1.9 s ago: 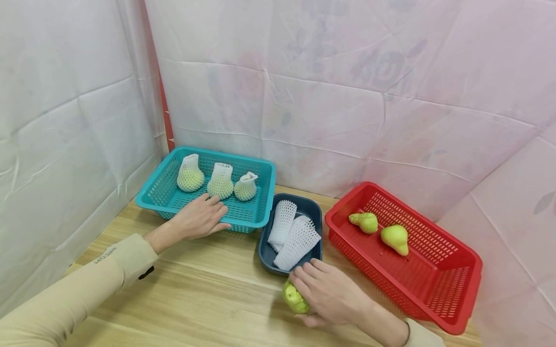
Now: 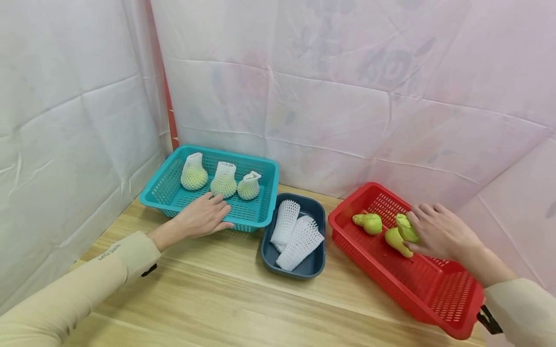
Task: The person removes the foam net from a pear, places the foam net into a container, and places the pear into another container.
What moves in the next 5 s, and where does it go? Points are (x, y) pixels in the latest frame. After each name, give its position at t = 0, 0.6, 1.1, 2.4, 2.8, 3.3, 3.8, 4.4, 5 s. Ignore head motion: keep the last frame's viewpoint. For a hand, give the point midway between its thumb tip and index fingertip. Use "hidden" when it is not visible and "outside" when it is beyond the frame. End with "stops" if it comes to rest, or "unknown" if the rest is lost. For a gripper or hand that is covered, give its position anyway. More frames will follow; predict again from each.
green pear: (408, 228) (422, 247) (423, 257) (424, 267) stops
right hand: (418, 237) (434, 256) (438, 264) (413, 239) (392, 230) (379, 243) (380, 260) stops

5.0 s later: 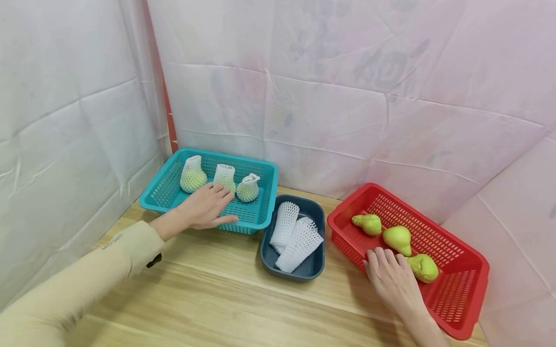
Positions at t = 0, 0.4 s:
left hand: (241, 211) (245, 196)

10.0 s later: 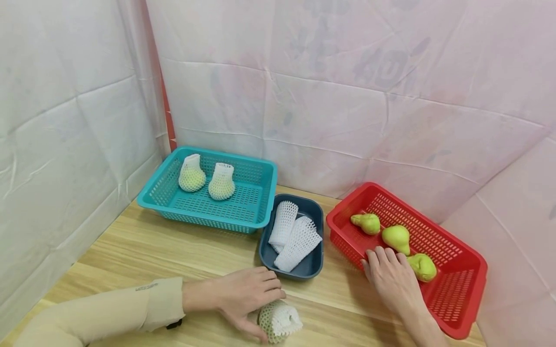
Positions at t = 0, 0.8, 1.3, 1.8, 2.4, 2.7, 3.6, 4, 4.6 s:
left hand: (284, 324) (272, 257) (256, 228) (246, 227) stops
right hand: (379, 260) (349, 274) (318, 301) (301, 316) (289, 323) (283, 325) (280, 333) stops

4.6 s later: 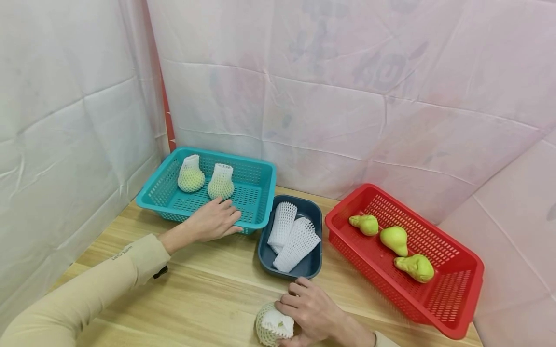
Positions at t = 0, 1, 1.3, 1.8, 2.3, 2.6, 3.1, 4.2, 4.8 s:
white foam net: (275, 325) (276, 326) (278, 327) (280, 325) (288, 313) (292, 296) (290, 267) (277, 255) (278, 256)
right hand: (283, 332) (289, 328) (291, 329) (296, 322) (304, 306) (308, 290) (317, 261) (301, 256) (298, 263)

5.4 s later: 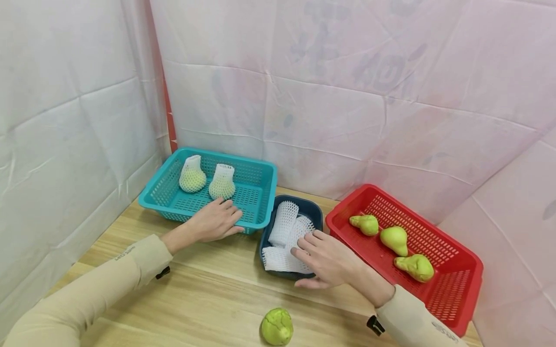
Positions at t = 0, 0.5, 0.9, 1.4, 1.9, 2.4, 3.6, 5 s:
green pear: (277, 327) (277, 327) (277, 327) (277, 327) (277, 328) (281, 325) (311, 292) (371, 221)
right hand: (302, 271) (301, 303) (293, 326) (283, 336) (281, 337) (285, 333) (320, 298) (377, 223)

